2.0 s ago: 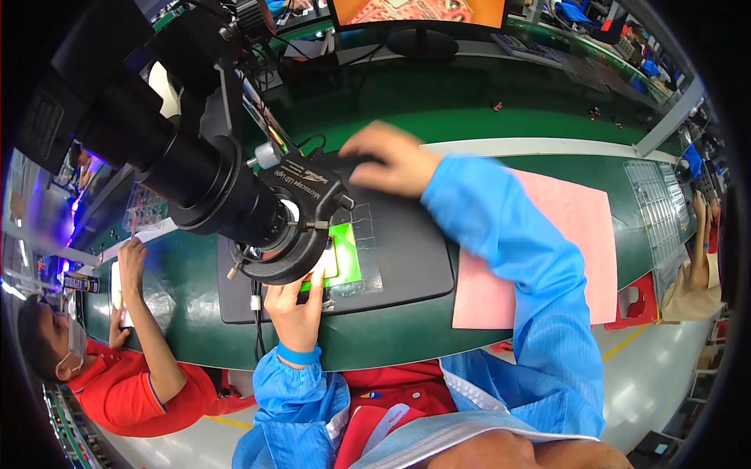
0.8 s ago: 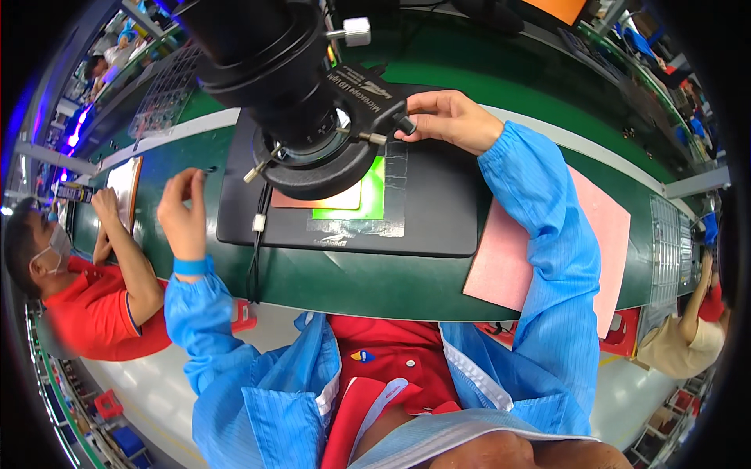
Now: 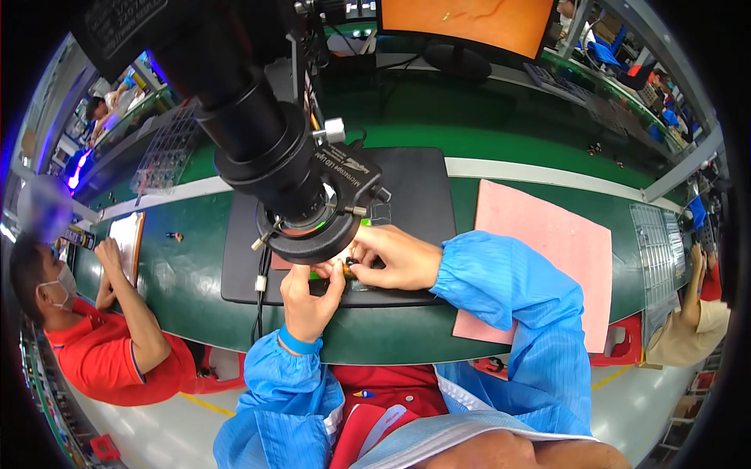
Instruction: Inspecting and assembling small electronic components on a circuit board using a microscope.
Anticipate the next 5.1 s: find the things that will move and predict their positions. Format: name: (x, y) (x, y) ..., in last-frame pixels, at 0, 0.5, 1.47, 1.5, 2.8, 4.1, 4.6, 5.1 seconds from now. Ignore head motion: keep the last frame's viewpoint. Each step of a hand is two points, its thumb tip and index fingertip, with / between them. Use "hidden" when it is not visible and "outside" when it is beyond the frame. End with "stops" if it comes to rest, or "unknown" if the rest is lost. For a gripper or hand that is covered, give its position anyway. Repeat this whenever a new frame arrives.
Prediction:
small circuit board with wired part: (349, 265) (334, 256) (335, 262) (336, 262) hidden (160, 240) stops
left hand: (336, 267)/(330, 252) (323, 263)/(320, 254) (325, 266)/(322, 255) (325, 265)/(321, 254) (386, 324)/(395, 283) (393, 281)/(390, 320) (375, 270)/(390, 308) (398, 277)/(419, 319)
right hand: (355, 270)/(330, 238) (356, 253)/(346, 240) (354, 262)/(346, 244) (356, 260)/(344, 240) (377, 341)/(378, 343) (390, 347)/(390, 337) (386, 336)/(382, 319) (388, 344)/(395, 343)

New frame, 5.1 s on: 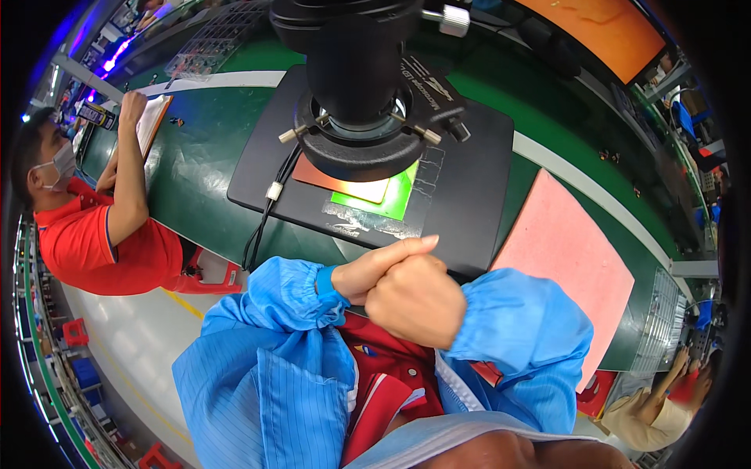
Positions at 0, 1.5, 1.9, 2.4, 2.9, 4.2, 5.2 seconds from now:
small circuit board with wired part: hidden hidden (593, 132) (365, 188) (381, 188) (390, 168) (215, 107)
small circuit board with wired part: hidden hidden hidden hidden (401, 187) hidden (383, 188)
left hand: (429, 233)/(436, 287) (421, 228)/(399, 258) (336, 168)/(329, 168) (383, 201)/(374, 175) (362, 190)/(362, 184) (350, 191)/(348, 178) (375, 192)/(370, 180)
right hand: (391, 302)/(399, 302) (586, 137)/(585, 131) (589, 130)/(593, 131) (379, 190)/(383, 196) (379, 201)/(379, 187) (416, 173)/(407, 165) (389, 190)/(376, 175)

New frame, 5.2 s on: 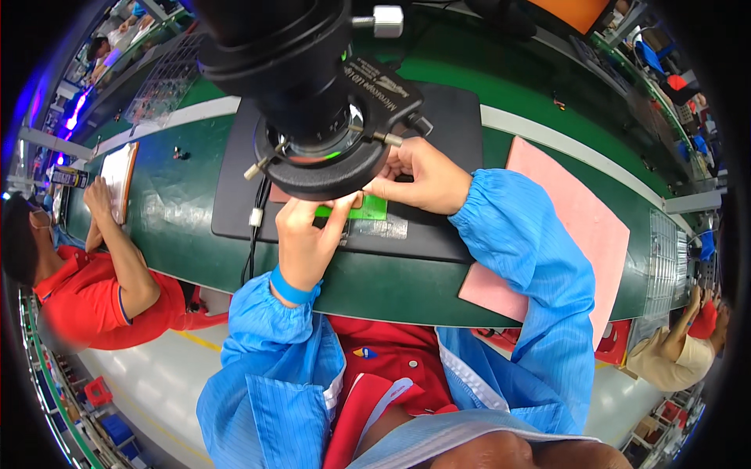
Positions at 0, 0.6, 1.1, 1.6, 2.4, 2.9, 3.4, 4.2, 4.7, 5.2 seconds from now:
small circuit board with wired part: (361, 193) (330, 209) (338, 201) (336, 201) (203, 150) stops
small circuit board with wired part: (560, 106) (560, 106) (532, 92) (454, 68) (368, 190) (350, 193) (348, 197) (347, 196) (193, 155) (193, 155)
left hand: (354, 198)/(347, 188) (321, 205)/(320, 191) (328, 201)/(324, 189) (328, 198)/(322, 190) (201, 158)/(197, 156) (329, 197)/(325, 188) (331, 202)/(326, 199) (331, 203)/(326, 196) (210, 168)/(206, 163) (377, 229)/(380, 211)
right hand: (368, 194)/(352, 181) (428, 92)/(423, 74) (536, 100)/(529, 87) (450, 85)/(439, 74) (374, 174)/(368, 169) (364, 186)/(347, 170) (366, 188)/(354, 174) (367, 189)/(370, 178) (374, 181)/(375, 172) (537, 169)/(532, 132)

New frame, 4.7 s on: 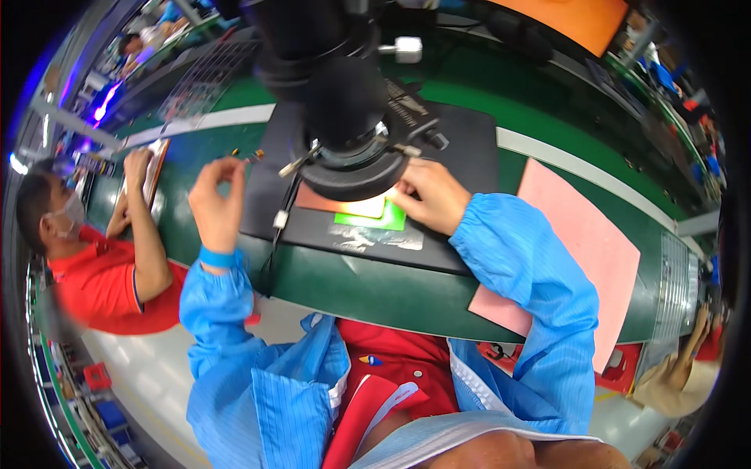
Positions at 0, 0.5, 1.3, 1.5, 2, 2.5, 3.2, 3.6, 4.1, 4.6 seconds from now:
small circuit board with wired part: hidden hidden (583, 125) (566, 111) (376, 206) (370, 210) (366, 203) (358, 205) (222, 164) hidden
small circuit board with wired part: hidden hidden hidden hidden hidden (596, 138) (584, 136) (534, 104) (412, 161) (377, 203)
left hand: (240, 170)/(237, 164) (392, 239)/(396, 222) (467, 331)/(474, 316) (464, 322)/(468, 311) (388, 221)/(369, 184) (358, 213)/(357, 204) (360, 207)/(354, 199) (352, 209)/(346, 200) (239, 165)/(229, 155) (367, 211)/(368, 199)
right hand: (392, 194)/(393, 186) (547, 190)/(543, 155) (580, 124)/(582, 112) (559, 115)/(560, 104) (390, 198)/(379, 158) (385, 195)/(379, 187) (583, 147)/(581, 129) (531, 101)/(531, 95) (413, 146)/(412, 153) (385, 201)/(374, 184)

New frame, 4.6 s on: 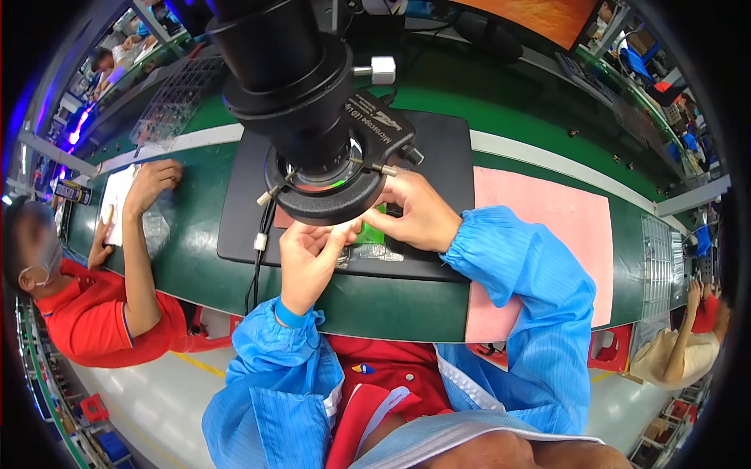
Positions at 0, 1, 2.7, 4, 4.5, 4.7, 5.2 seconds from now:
small circuit board with wired part: (358, 223) (345, 220) (202, 198) stops
small circuit board with wired part: (573, 132) (573, 132) (365, 216) (355, 221) (232, 181) (186, 155) (186, 155)
small circuit board with wired part: hidden (611, 147) (611, 147) (551, 125) (403, 170) (385, 198) (340, 230)
left hand: (346, 226)/(347, 213) (332, 226)/(326, 214) (354, 230)/(358, 211) (340, 224)/(332, 213) (227, 175)/(221, 164) (212, 180)/(206, 172) (338, 226)/(332, 217)
right hand: (364, 215)/(351, 197) (484, 102)/(487, 88) (363, 213)/(356, 200) (553, 116)/(553, 111) (400, 165)/(397, 155) (385, 187)/(379, 176) (364, 223)/(351, 208)

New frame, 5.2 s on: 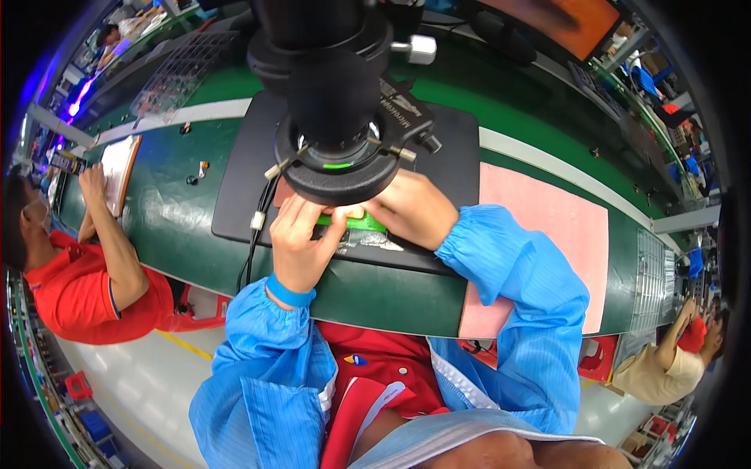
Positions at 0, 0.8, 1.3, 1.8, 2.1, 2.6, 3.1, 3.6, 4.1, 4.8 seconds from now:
small circuit board with wired part: (349, 212) (356, 200) (339, 211) (146, 157) stops
small circuit board with wired part: (595, 152) (565, 129) (555, 122) (470, 108) (366, 203) (350, 203) (398, 205) (387, 203) (399, 208) (395, 206)
small circuit board with wired part: hidden hidden hidden hidden hidden (634, 173) (634, 173) (634, 173) (612, 160) (594, 151)
left hand: (340, 210)/(335, 201) (330, 210)/(326, 194) (330, 209)/(324, 205) (193, 163)/(186, 155) (371, 225)/(344, 188) (346, 209)/(343, 194) (339, 219)/(333, 204) (328, 210)/(324, 192) stops
right hand: (367, 209)/(355, 193) (571, 132)/(581, 123) (548, 121)/(551, 111) (467, 112)/(465, 102) (379, 188)/(372, 176) (371, 198)/(372, 190) (353, 219)/(356, 214) (376, 193)/(375, 171) (596, 158)/(612, 155) (592, 148)/(591, 145)

